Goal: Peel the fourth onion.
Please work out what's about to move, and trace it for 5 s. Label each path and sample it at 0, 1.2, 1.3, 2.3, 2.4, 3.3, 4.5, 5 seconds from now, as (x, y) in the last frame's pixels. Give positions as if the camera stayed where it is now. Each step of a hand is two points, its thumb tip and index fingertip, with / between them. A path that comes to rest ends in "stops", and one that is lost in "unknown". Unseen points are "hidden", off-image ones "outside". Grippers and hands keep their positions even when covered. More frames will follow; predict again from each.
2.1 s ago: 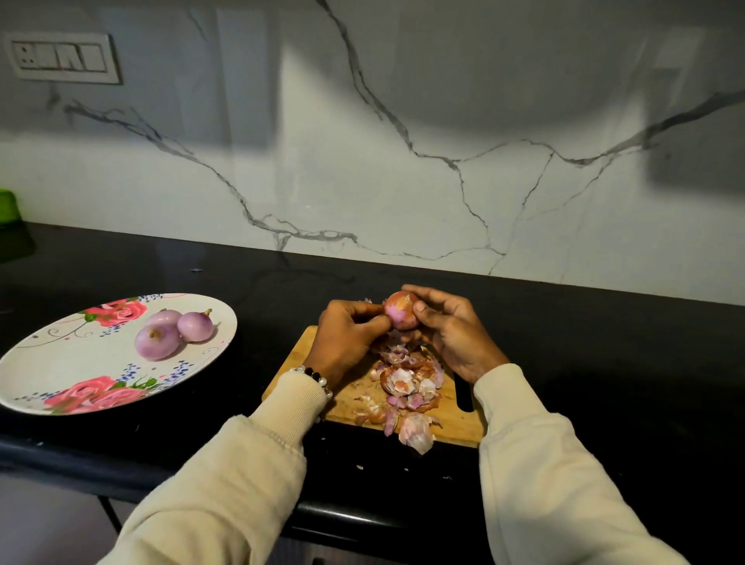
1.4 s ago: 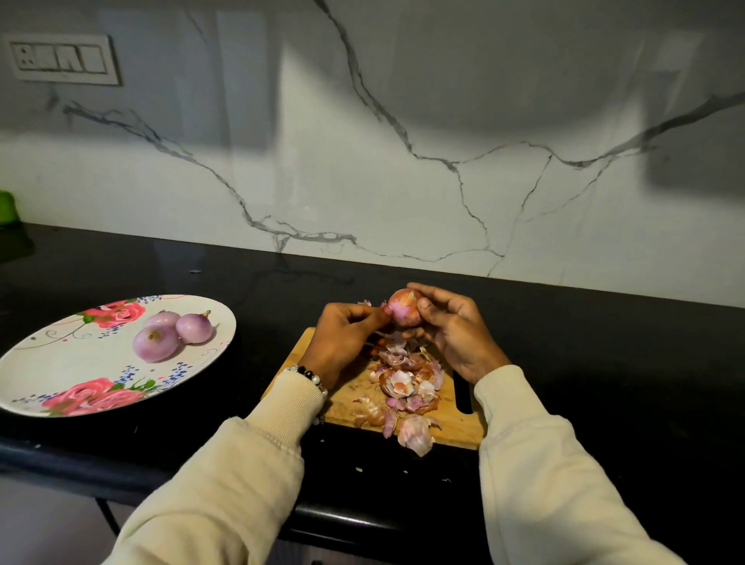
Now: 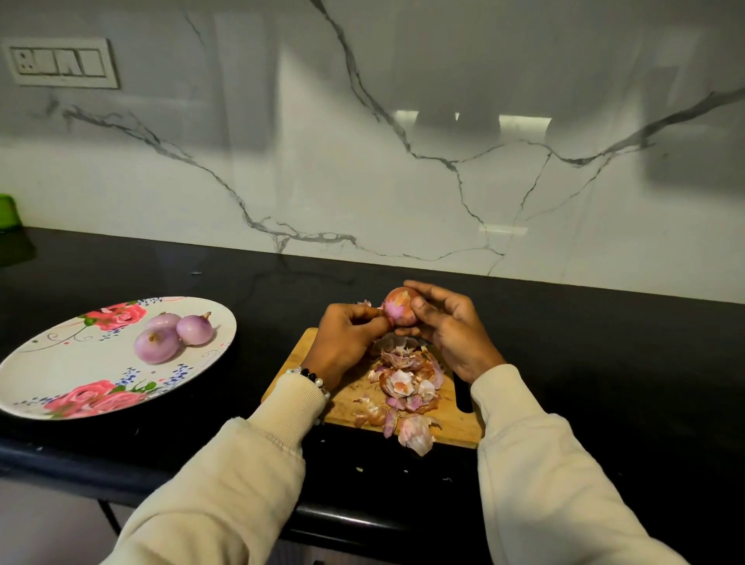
left hand: (391, 319)/(395, 321) (385, 316)/(395, 321) (382, 317)/(393, 321) (379, 321)/(389, 321) (371, 322)/(385, 321) (378, 319)/(387, 334) (378, 319)/(385, 331) (387, 311)/(390, 315)

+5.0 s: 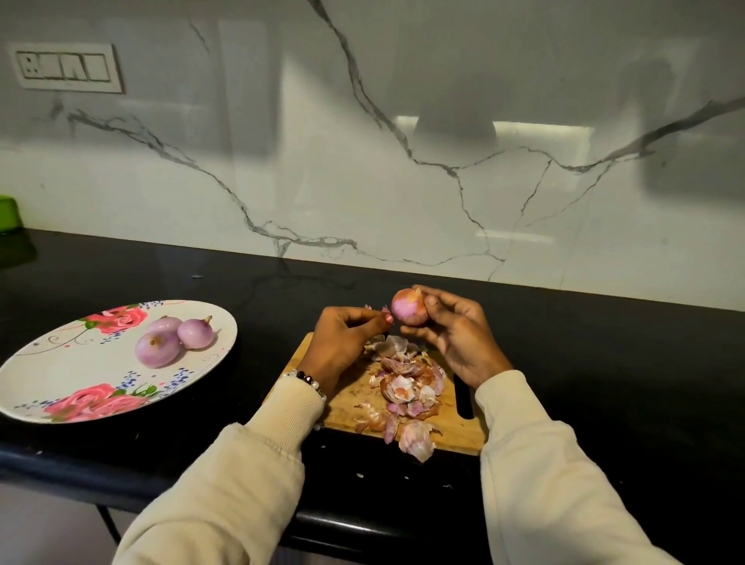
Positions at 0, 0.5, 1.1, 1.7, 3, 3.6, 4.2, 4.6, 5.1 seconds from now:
red onion with papery skin: (410, 306) (400, 314) (401, 320) (403, 316) (406, 329) (407, 325) stops
left hand: (388, 316)/(391, 320) (395, 324)/(395, 323) (388, 335)/(393, 329) (375, 317)/(384, 326) (393, 324)/(395, 312) (390, 321)/(394, 307) (387, 324)/(387, 322) (386, 321)/(382, 322) (373, 312)/(369, 316)
right hand: (425, 301)/(411, 290) (413, 308)/(400, 294) (411, 315)/(399, 301) (416, 311)/(402, 299) (416, 314)/(398, 306) (417, 310)/(400, 301) (408, 312)/(396, 299) (409, 312)/(396, 299) (415, 310)/(400, 298)

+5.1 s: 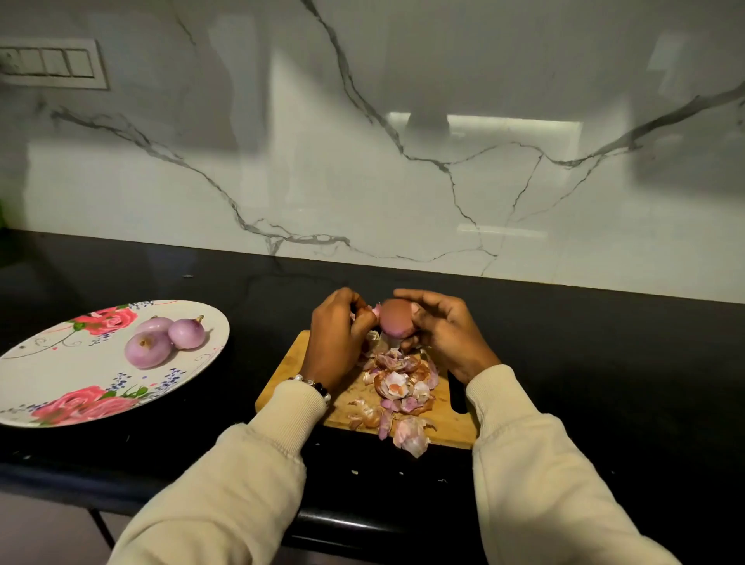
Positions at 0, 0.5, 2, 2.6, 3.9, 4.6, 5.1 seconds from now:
left hand: (366, 309)/(362, 313) (380, 311)/(384, 300) (383, 318)/(390, 315) (379, 321)/(385, 333) (379, 322)/(383, 336) (378, 321)/(385, 326) (374, 310)/(380, 320)

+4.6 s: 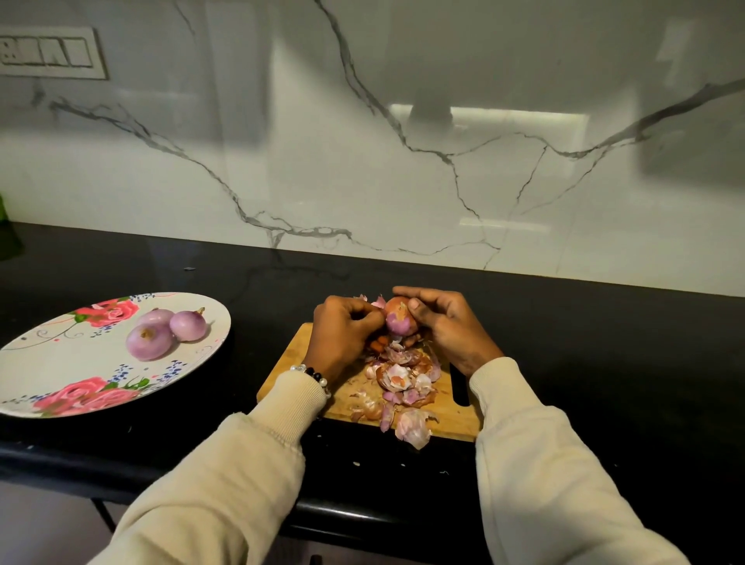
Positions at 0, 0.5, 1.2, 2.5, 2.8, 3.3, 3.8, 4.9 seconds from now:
left hand: (380, 314)/(387, 318) (376, 303)/(382, 312) (378, 315)/(377, 321) (390, 315)/(390, 308) (386, 310)/(386, 306) (387, 316)/(392, 305) (385, 313)/(382, 306) (371, 293)/(367, 305)

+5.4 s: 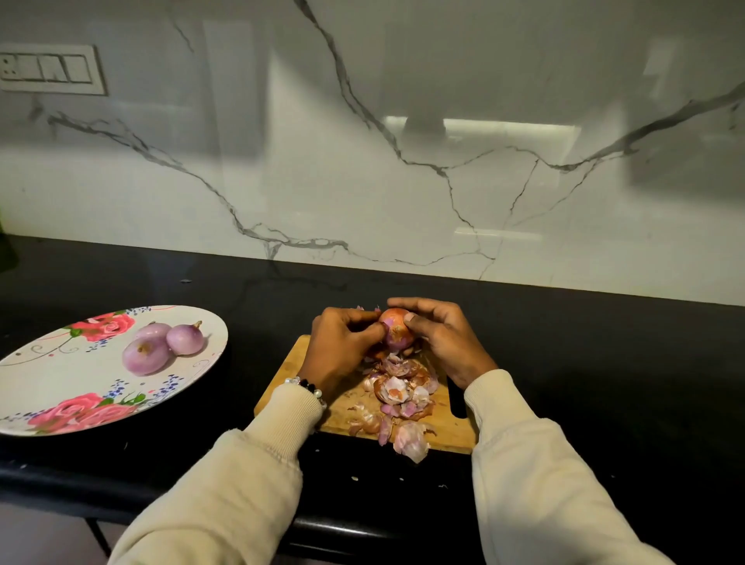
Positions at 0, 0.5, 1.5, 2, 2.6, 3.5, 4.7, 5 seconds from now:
left hand: (386, 323)/(384, 313) (374, 324)/(384, 318) (387, 332)/(388, 329) (381, 334)/(386, 326) (388, 334)/(392, 331) (372, 331)/(382, 322) (381, 325)/(390, 313) (393, 325)/(392, 309)
right hand: (405, 315)/(387, 303) (409, 312)/(389, 301) (403, 315)/(387, 306) (402, 315)/(387, 305) (405, 313)/(389, 305) (408, 308)/(390, 299) (407, 306)/(389, 307) (406, 297)/(401, 301)

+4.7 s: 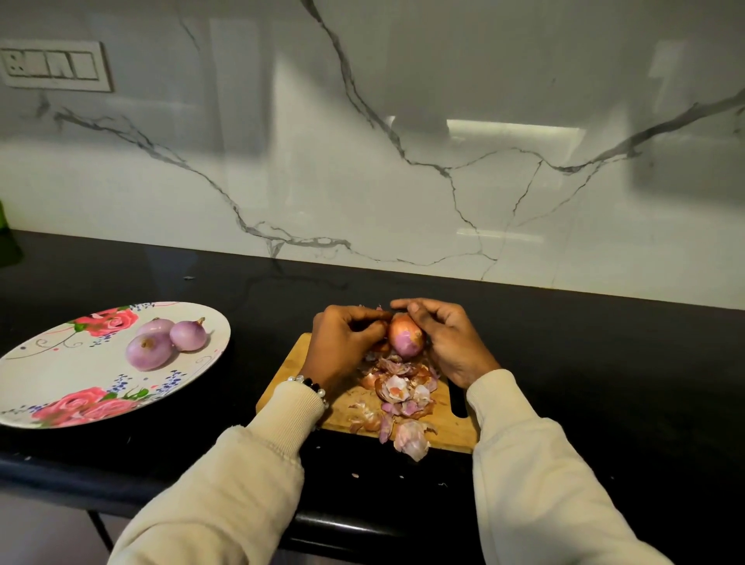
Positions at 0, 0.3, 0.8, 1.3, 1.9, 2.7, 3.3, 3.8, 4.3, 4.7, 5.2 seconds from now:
red onion with papery skin: (405, 334) (406, 328) (396, 321) (395, 324) (395, 325) (396, 323) (405, 307) (399, 317) stops
left hand: (383, 323)/(392, 312) (395, 324)/(394, 308) (381, 320)/(385, 313) (377, 326)/(381, 313) (379, 330)/(382, 316) (375, 328)/(377, 334) (371, 316)/(370, 327) (389, 323)/(393, 335) (375, 329)/(386, 333) (374, 308)/(388, 332) (373, 323)/(378, 338)
right hand: (409, 306)/(391, 306) (408, 296)/(403, 301) (396, 326)/(394, 298) (395, 328)/(392, 300) (395, 331)/(392, 301) (388, 332)/(390, 297) (411, 306)/(408, 284) (402, 318)/(398, 293) (400, 318)/(396, 294) (402, 319)/(399, 296) (405, 319)/(400, 298)

